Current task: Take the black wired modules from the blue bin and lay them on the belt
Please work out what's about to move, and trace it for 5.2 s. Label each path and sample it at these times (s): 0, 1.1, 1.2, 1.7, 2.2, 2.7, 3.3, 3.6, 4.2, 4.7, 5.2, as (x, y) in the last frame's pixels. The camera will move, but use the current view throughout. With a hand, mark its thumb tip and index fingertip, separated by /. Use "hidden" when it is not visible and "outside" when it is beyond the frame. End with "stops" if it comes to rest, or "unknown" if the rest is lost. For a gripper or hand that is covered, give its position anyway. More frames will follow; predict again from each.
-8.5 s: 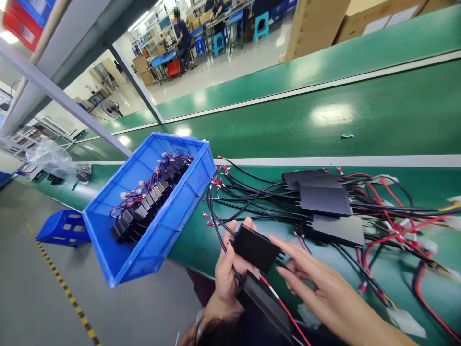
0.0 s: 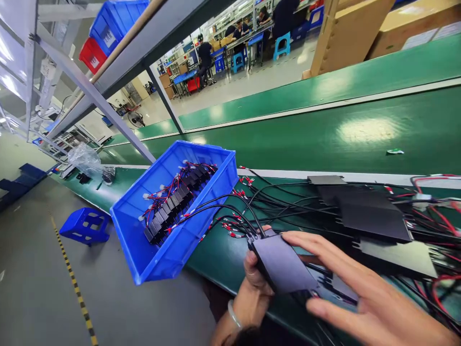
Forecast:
black wired module: (284, 263) (293, 268) (318, 250) (343, 260) (360, 271) (372, 279) (352, 271) (352, 271) (352, 271) hidden hidden
black wired module: hidden (257, 246) (266, 258) (264, 258) (253, 258) (211, 269) (274, 275) (275, 281) (288, 275) (324, 260) (394, 302)
left hand: (252, 250)/(274, 231) (249, 250)/(267, 235) (247, 253)/(260, 237) (245, 254)/(255, 237) (239, 252)/(248, 242) (205, 238)/(212, 237) (253, 276)/(257, 243) (261, 292)/(247, 250) (254, 278)/(256, 247) (248, 276)/(250, 249) (245, 264)/(255, 249)
right hand: (304, 291)/(286, 244) (306, 285)/(292, 237) (327, 252)/(295, 241) (324, 264)/(331, 276) unknown

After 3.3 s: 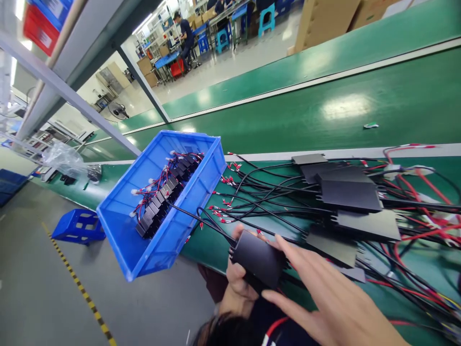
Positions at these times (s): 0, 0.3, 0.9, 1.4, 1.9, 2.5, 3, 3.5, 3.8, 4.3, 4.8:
black wired module: (258, 258) (260, 262) (271, 256) (304, 239) (365, 268) (336, 239) (337, 239) (337, 239) (337, 239) (337, 239) hidden
black wired module: hidden hidden hidden (252, 259) (251, 254) (263, 258) (285, 260) (289, 269) (290, 271) (309, 253) (321, 247)
black wired module: hidden hidden hidden hidden (257, 281) (270, 287) (277, 287) (277, 290) (278, 292) (271, 288) (266, 275)
left hand: (239, 260)/(244, 227) (247, 274)/(235, 234) (241, 262)/(244, 231) (235, 260)/(238, 234) (232, 249)/(242, 233) (242, 256)/(254, 237) (263, 267)/(261, 245) (262, 274)/(259, 252) (260, 275)/(257, 253) (259, 282)/(262, 246) (243, 251)/(250, 240)
right hand: (274, 285)/(278, 239) (277, 284)/(272, 248) (295, 265)/(280, 237) (318, 239)/(318, 261) (382, 265)/(360, 266) (354, 266)/(347, 239) (317, 283)/(304, 263) (336, 300)/(309, 289) (326, 293)/(306, 290) (336, 249)/(322, 284) unknown

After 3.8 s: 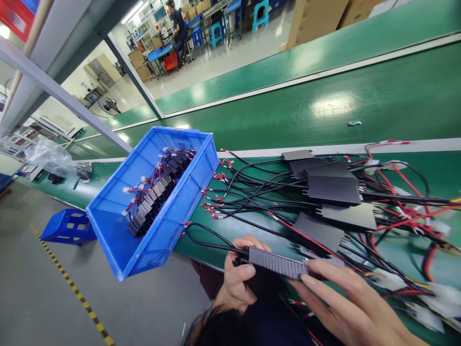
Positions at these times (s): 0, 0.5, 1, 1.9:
black wired module: (277, 263) (294, 246) (305, 240) (324, 231)
black wired module: (265, 284) (258, 281) (253, 269) (262, 261)
left hand: (248, 268)/(245, 247) (247, 275)/(251, 241) (232, 247)/(239, 235) (231, 237)/(243, 234)
right hand: (309, 283)/(291, 280) (318, 242)/(305, 275) unknown

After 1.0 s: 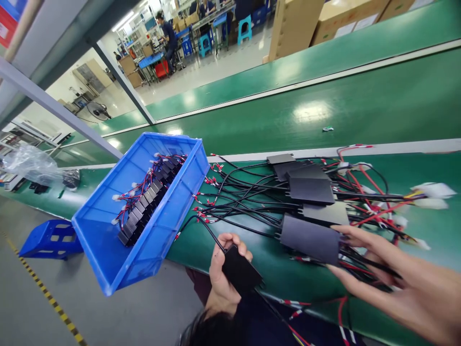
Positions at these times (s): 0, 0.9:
black wired module: (286, 240) (302, 229)
black wired module: (241, 271) (249, 262)
left hand: (221, 250)/(228, 238) (219, 241)/(231, 237)

